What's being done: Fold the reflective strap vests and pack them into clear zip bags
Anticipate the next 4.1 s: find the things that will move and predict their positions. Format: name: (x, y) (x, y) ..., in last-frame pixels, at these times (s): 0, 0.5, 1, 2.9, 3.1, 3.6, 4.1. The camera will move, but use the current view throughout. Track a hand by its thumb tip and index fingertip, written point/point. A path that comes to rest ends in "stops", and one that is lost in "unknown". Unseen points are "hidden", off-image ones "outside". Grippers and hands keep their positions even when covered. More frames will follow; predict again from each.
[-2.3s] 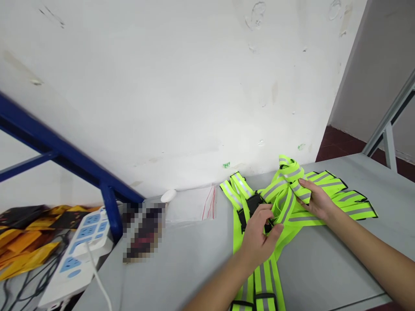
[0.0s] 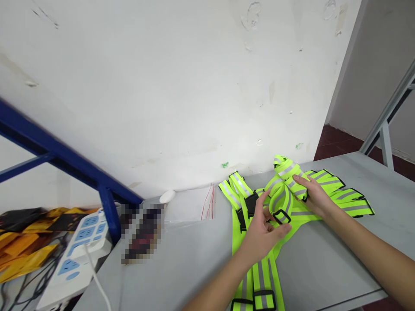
neon reflective strap vest: (285, 187) (290, 185) (292, 191) (278, 206) (276, 209) (274, 207) (264, 209)
left hand: (288, 221)/(273, 195) (279, 212)/(276, 213) (290, 230)/(270, 196) (265, 237)/(275, 227) (272, 220)/(279, 220) (292, 227)/(287, 216) (278, 224)/(274, 212)
right hand: (292, 177)/(288, 173) (301, 180)/(292, 173) (304, 185)/(299, 185) (284, 191)/(281, 184) (280, 201)/(275, 187) (280, 204)/(277, 191) (279, 210)/(267, 211)

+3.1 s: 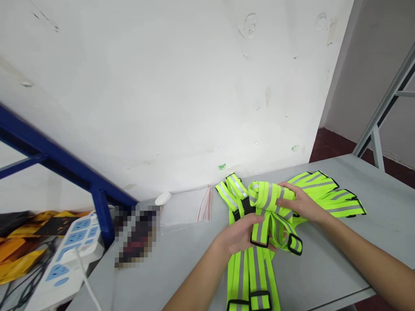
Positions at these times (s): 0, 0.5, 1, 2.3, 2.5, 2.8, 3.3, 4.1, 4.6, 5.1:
neon reflective strap vest: (272, 210) (270, 208) (261, 211) (263, 202) (266, 200) (265, 208) (258, 218) (263, 205) (262, 232) (267, 216)
clear zip bag: (185, 207) (185, 207) (185, 207) (185, 207) (185, 207) (185, 207) (182, 214) (223, 198) (229, 199) (256, 189)
left hand: (268, 221)/(275, 221) (287, 228)/(283, 217) (274, 225)/(270, 213) (272, 216)/(269, 209) (272, 212)/(273, 201) (268, 216)/(260, 188) (209, 204)/(200, 196) (236, 209)/(236, 222) (244, 215)/(246, 222) (211, 200)/(209, 193)
right hand: (276, 202)/(271, 189) (276, 205)/(273, 192) (275, 211)/(263, 213) (268, 213)/(264, 195) (269, 210)/(266, 189) (269, 216)/(260, 194) (280, 211)/(251, 210) (286, 202)/(262, 196) (284, 224)/(253, 223) (289, 213)/(260, 207)

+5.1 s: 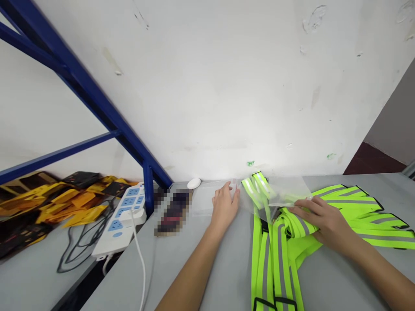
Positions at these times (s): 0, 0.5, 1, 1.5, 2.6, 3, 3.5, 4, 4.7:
neon reflective strap vest: (296, 221) (300, 216) (285, 232) (284, 229) (285, 240) (286, 234) (294, 222) (293, 222) (299, 223)
clear zip bag: (290, 191) (296, 192) (279, 199) (269, 192) (266, 194) (264, 194) (264, 188) (262, 190) (270, 181)
clear zip bag: (252, 194) (231, 196) (214, 200) stops
left hand: (239, 192)/(236, 185) (211, 189)/(212, 183) (256, 204)/(258, 199) (270, 214)/(277, 219) (272, 213)/(273, 218) (266, 214)/(268, 220) (268, 212)/(267, 217) (265, 210)/(270, 209) (279, 217)/(279, 219)
right hand: (322, 223)/(291, 210) (320, 216)/(296, 204) (307, 223)/(282, 224) (305, 224)/(278, 221) (309, 237)/(280, 229) (307, 235)/(278, 222) (297, 234)/(284, 218) (290, 227)/(283, 220) (293, 219)/(283, 209)

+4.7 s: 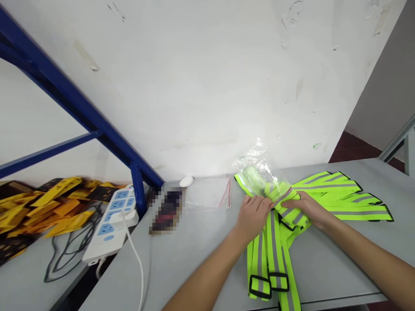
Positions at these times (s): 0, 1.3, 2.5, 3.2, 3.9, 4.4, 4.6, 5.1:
neon reflective strap vest: (288, 207) (286, 206) (283, 221) (274, 229) (266, 200) (285, 186) stops
clear zip bag: (259, 171) (245, 176) (251, 187) (251, 188) (241, 187) (250, 186) stops
left hand: (270, 204)/(270, 206) (260, 191)/(267, 190) (256, 197)/(246, 219) (265, 196)/(264, 196) (248, 186)/(244, 184) (273, 178)/(268, 185) (276, 178)/(269, 181) (288, 185)/(283, 186)
right hand: (282, 204)/(274, 197) (281, 211)/(274, 200) (290, 220)/(278, 208) (274, 230)/(261, 236) (264, 214)/(269, 187) (283, 198)/(281, 184) (284, 200)/(281, 184) (285, 197)/(285, 185)

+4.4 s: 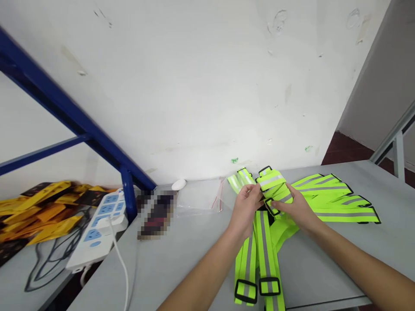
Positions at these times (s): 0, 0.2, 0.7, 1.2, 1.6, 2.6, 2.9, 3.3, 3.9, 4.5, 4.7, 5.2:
neon reflective strap vest: (274, 190) (274, 190) (277, 189) (276, 188) (274, 190) (274, 194) (285, 186) (276, 205) (273, 210) (275, 205) (276, 206) (276, 219)
clear zip bag: (239, 190) (239, 190) (237, 191) (238, 189) (236, 190) (238, 193) (239, 193) (239, 189) (239, 188) (252, 174) (253, 174) (258, 182)
left hand: (261, 182)/(258, 188) (265, 182)/(258, 185) (276, 189)/(271, 190) (267, 184)/(261, 190) (265, 187)/(260, 188) (266, 194)/(265, 192) (250, 189)/(241, 197) (252, 202)/(248, 204) (249, 204)/(250, 206) (260, 196)/(264, 196) (261, 197)/(267, 195) (260, 196)/(261, 198)
right hand: (271, 202)/(271, 187) (272, 204)/(271, 188) (274, 201)/(275, 188) (274, 202)/(273, 187) (275, 202)/(272, 187) (274, 197)/(272, 190) (285, 185)/(284, 181) (277, 205)/(271, 197) (273, 210)/(268, 206) (276, 206)/(273, 200) (276, 206)/(271, 200) (278, 224)/(273, 214)

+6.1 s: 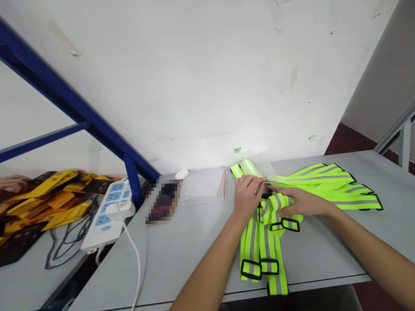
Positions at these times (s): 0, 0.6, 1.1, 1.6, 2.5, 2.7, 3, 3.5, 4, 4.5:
neon reflective strap vest: (278, 210) (282, 194) (280, 194) (279, 189) (280, 182) (277, 182) (278, 181) (277, 181) (278, 182) (278, 186)
clear zip bag: (257, 170) (254, 170) (255, 168) (255, 163) (263, 157) (262, 157) (265, 155) (263, 155) (255, 166) (251, 173)
left hand: (262, 182)/(264, 182) (265, 184)/(266, 188) (273, 188)/(275, 189) (269, 185)/(269, 189) (264, 178)/(264, 190) (260, 179)/(259, 190) (264, 180)/(262, 184) (256, 182)/(256, 187) (273, 193)/(273, 198) (274, 187)/(266, 194)
right hand: (280, 215)/(268, 189) (279, 189)/(274, 186) (278, 195)/(272, 187) (277, 183)/(273, 179) (281, 179)/(277, 177) (279, 181)/(277, 176) (280, 179)/(278, 176) (281, 179)/(278, 176) (281, 177)/(281, 176) (278, 185)/(276, 180)

